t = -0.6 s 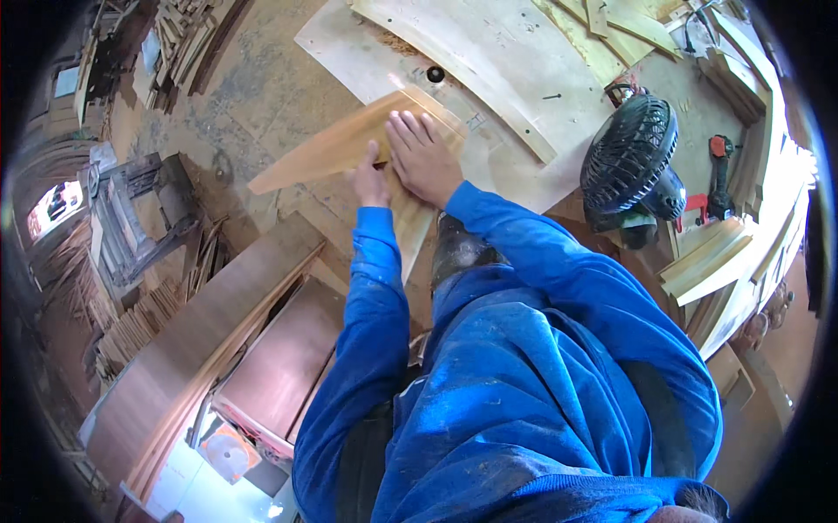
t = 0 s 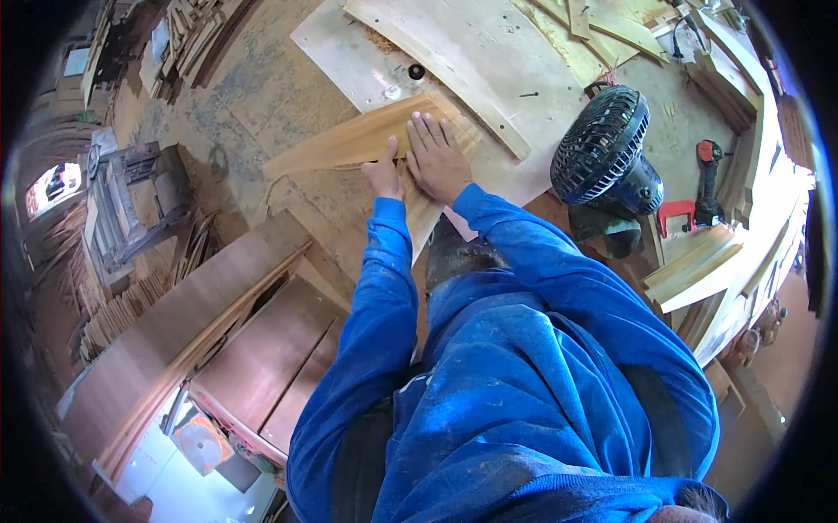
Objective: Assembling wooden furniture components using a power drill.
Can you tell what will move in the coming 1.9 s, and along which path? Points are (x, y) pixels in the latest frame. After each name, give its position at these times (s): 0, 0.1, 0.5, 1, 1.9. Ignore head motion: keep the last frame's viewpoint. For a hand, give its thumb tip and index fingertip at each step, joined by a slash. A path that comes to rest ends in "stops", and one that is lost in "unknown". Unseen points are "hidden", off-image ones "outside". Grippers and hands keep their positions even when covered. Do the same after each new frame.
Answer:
V-shaped tapered wooden piece: (386, 127) (382, 127) (374, 115) (372, 107) (363, 101)
left hand: (393, 139)/(385, 137) (392, 136)/(382, 133) (384, 123)/(375, 120) (378, 116)/(369, 115) (370, 109)/(361, 106)
right hand: (409, 154)/(411, 123) (407, 151)/(410, 120) (396, 137)/(400, 107) (391, 130)/(396, 100) (382, 121)/(387, 93)

